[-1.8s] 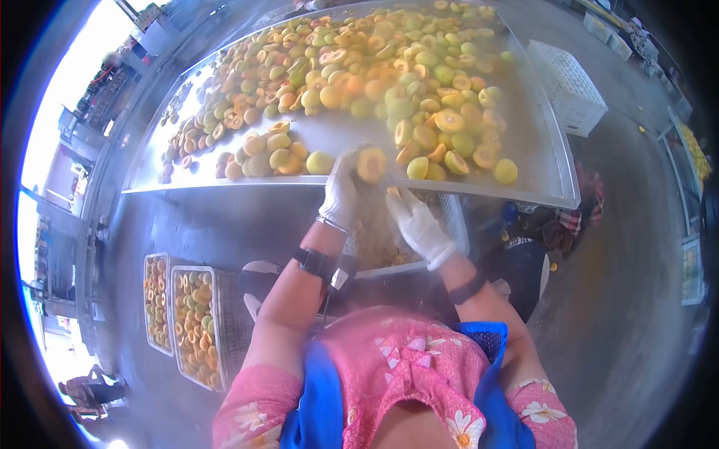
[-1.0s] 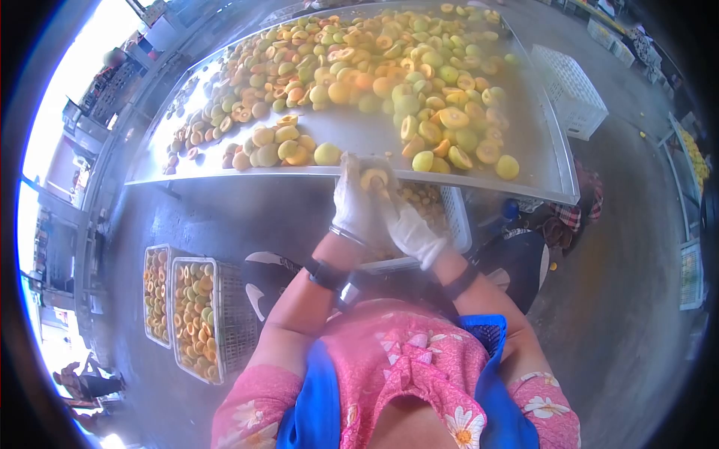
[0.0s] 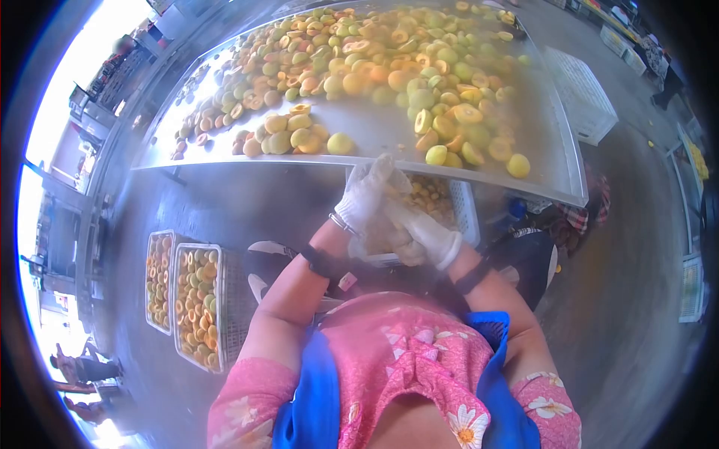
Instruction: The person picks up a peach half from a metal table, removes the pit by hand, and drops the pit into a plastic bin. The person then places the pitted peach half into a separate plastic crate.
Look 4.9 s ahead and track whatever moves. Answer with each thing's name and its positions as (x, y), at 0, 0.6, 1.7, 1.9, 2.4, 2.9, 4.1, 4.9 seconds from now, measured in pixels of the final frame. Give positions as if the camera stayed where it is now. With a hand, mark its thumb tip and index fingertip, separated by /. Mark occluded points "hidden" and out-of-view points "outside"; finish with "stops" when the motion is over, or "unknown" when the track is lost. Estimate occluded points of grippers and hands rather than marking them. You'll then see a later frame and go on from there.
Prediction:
small pitting tool: hidden (382, 192) (406, 236) (404, 233) (400, 225) (401, 194) (378, 199) (376, 227)
peach half: (385, 183) (378, 170) (342, 145) stops
peach half: (427, 141) (427, 141) (429, 137) (430, 137) (403, 132) (376, 160) (374, 183) (351, 148)
left hand: (388, 155)/(398, 174) (360, 138)/(382, 145) (429, 136)/(417, 126) (430, 138)/(414, 126) (404, 127)/(404, 119) (362, 151)/(370, 144) (355, 148)/(381, 164) (351, 99)/(357, 105)
right hand: (391, 201)/(388, 226) (392, 197)/(377, 207) (407, 240)/(413, 239) (406, 256)/(412, 246) (399, 227)/(402, 235) (396, 200)/(400, 195) (376, 201)/(368, 215) (373, 216)/(373, 240)

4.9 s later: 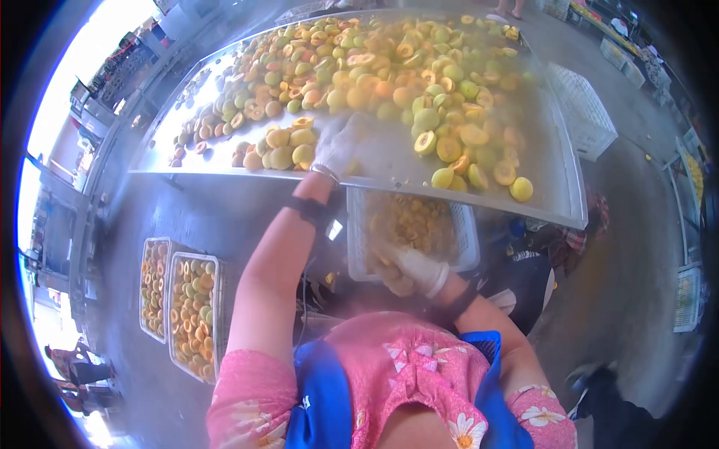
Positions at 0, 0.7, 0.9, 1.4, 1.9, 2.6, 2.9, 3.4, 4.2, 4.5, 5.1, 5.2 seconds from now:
small pitting tool: (380, 251) (395, 235) (401, 238) (432, 203) (414, 202) (397, 217) (392, 222) (391, 235) (382, 235) (387, 230) (402, 224) (411, 211)
peach half: (356, 168) (343, 147) (343, 147) (343, 147) (343, 147) (343, 147) (343, 147) (343, 147) (343, 147) hidden hidden hidden
peach half: (425, 143) (425, 141) (425, 146) (402, 154) (400, 189) (392, 201) (395, 208) (396, 215) (307, 126) (313, 132) (322, 141) (322, 141)
left hand: (358, 118)/(362, 124) (432, 145)/(416, 123) (431, 152)/(414, 124) (399, 145)/(410, 146) (386, 175)/(400, 173) (375, 175)/(398, 185) (386, 178)/(402, 196) (398, 190)/(409, 203) (329, 117)/(326, 114) (350, 140)/(341, 127) (409, 161)/(407, 142) (403, 157)/(405, 144)
right hand: (378, 241)/(377, 265) (400, 231)/(394, 254) (403, 234)/(400, 256) (430, 206)/(422, 209) (409, 206)/(407, 206) (393, 220)/(382, 227) (399, 217)/(388, 234) (397, 227)/(395, 251) (383, 240)/(383, 262) (392, 238)/(390, 259) (401, 230)/(396, 249) (415, 218)/(401, 233)

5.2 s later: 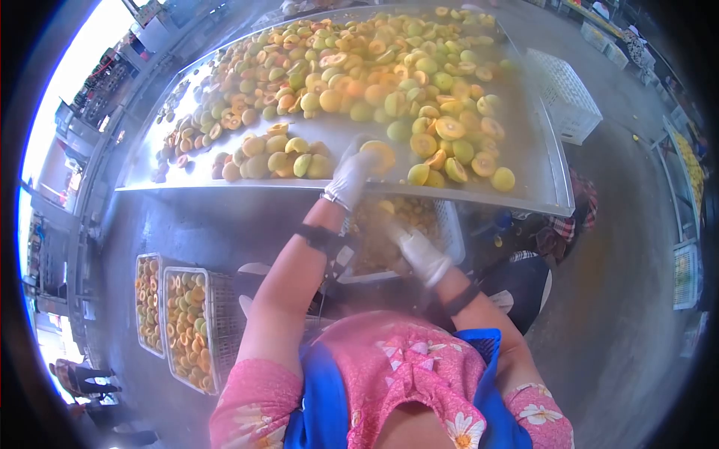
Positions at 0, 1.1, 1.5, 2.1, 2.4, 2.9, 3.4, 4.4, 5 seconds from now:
small pitting tool: (386, 211) (374, 221) (371, 225) (352, 265) (331, 273) (334, 269) (355, 236) (375, 223) (401, 206)
peach half: (376, 156) (363, 213) (363, 219) (323, 260) (302, 274) (320, 256) (321, 207) (350, 224) hidden
left hand: (375, 156)/(377, 143) (354, 195)/(369, 192) (353, 191)/(372, 199) (338, 211)/(357, 236) (318, 227)/(333, 247) (311, 213)/(326, 231) (300, 178)/(324, 186) (357, 219)/(358, 208) (343, 166)/(330, 143)
right hand: (390, 218)/(378, 234) (365, 227)/(366, 222) (366, 230)/(359, 239) (349, 253)/(352, 278) (331, 259)/(337, 284) (341, 258)/(340, 282) (363, 232)/(355, 257) (372, 237)/(379, 224) (395, 217)/(406, 204)

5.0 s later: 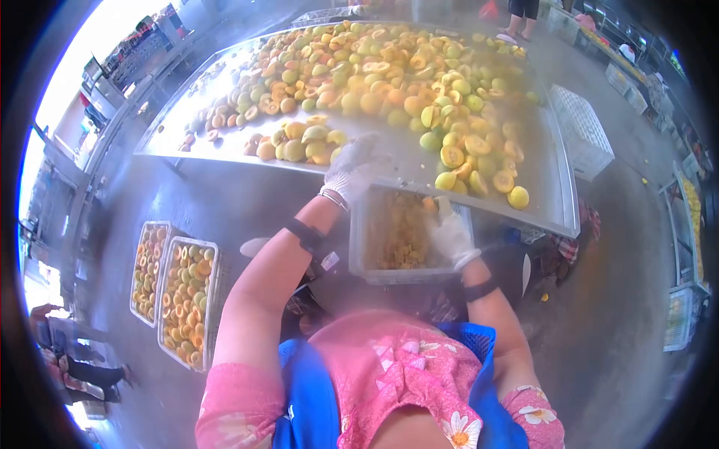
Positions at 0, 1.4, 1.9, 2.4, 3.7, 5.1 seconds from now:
small pitting tool: (429, 204) (430, 191) (413, 187) (407, 193) (402, 218) (435, 198)
orange peach half: hidden (397, 154) (400, 178) (396, 183) (402, 192) (382, 167)
yellow-green peach half: (446, 182) (446, 182) (446, 182) (446, 182) (446, 182) (423, 183)
left hand: (384, 159)/(373, 138) (387, 145)/(396, 144) (388, 165)/(403, 162) (383, 170)/(397, 166) (390, 159)/(410, 170) (412, 166)/(425, 167)
right hand: (423, 213)/(433, 204) (427, 196)/(429, 192) (411, 194)/(416, 194) (405, 199)/(406, 193) (414, 213)/(404, 235) (435, 203)/(431, 204)

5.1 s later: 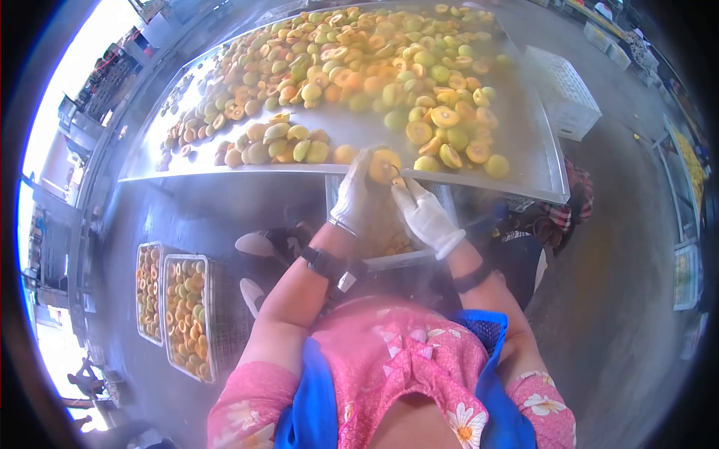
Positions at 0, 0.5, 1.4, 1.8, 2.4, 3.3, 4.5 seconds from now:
small pitting tool: (398, 181) (364, 191) hidden hidden (340, 231) (385, 236) (401, 211)
yellow-green peach half: (384, 166) (356, 180) hidden hidden (342, 216) (322, 144) (327, 150)
peach half: (419, 132) (419, 132) (419, 132) (419, 132) (419, 132) (419, 132) (373, 146)
left hand: (367, 151)/(384, 150) (341, 169)/(356, 163) (293, 183)/(321, 202) (310, 193)/(330, 208) (330, 180)/(346, 193) (341, 148)/(336, 148) (374, 142)/(377, 131)
right hand: (397, 186)/(396, 187) (360, 196)/(362, 193) (343, 222)/(343, 222) (325, 240)/(330, 251) (344, 231)/(344, 253) (375, 227)/(374, 246) (394, 212)/(394, 219)

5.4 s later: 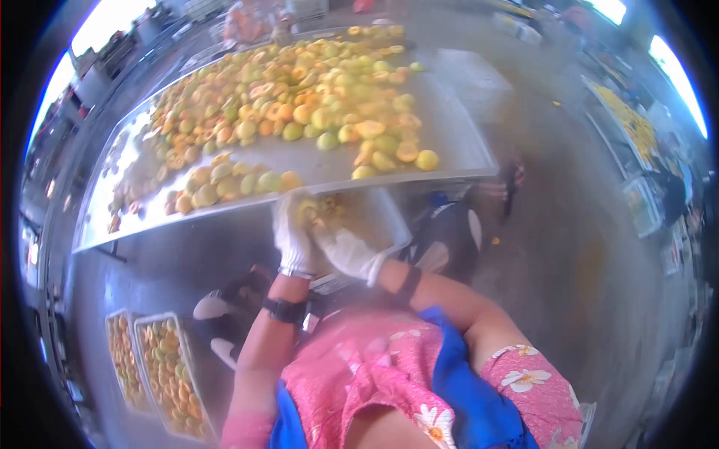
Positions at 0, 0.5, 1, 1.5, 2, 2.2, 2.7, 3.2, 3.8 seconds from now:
small pitting tool: (319, 224) (304, 241) (301, 254) (299, 265) (322, 256) (311, 260) (311, 235) (326, 255) (326, 171)
peach half: (307, 211) (293, 228) (287, 244) (299, 248) (323, 240) (318, 245) (281, 226) (249, 178) (258, 185)
left hand: (292, 200)/(303, 195) (265, 207)/(289, 206) (274, 222)/(294, 235) (294, 224)/(309, 238) (311, 209)/(330, 229) (317, 220)/(325, 236) (259, 203)/(274, 207) (252, 184)/(246, 164) (306, 266)/(310, 254)
right hand: (315, 228)/(314, 225) (302, 244)/(299, 251) (291, 273)/(291, 280) (299, 259)/(308, 279) (322, 252)/(328, 272) (316, 250)/(319, 266) (325, 235)/(325, 259) (321, 256)/(326, 268) (321, 179)/(327, 170)

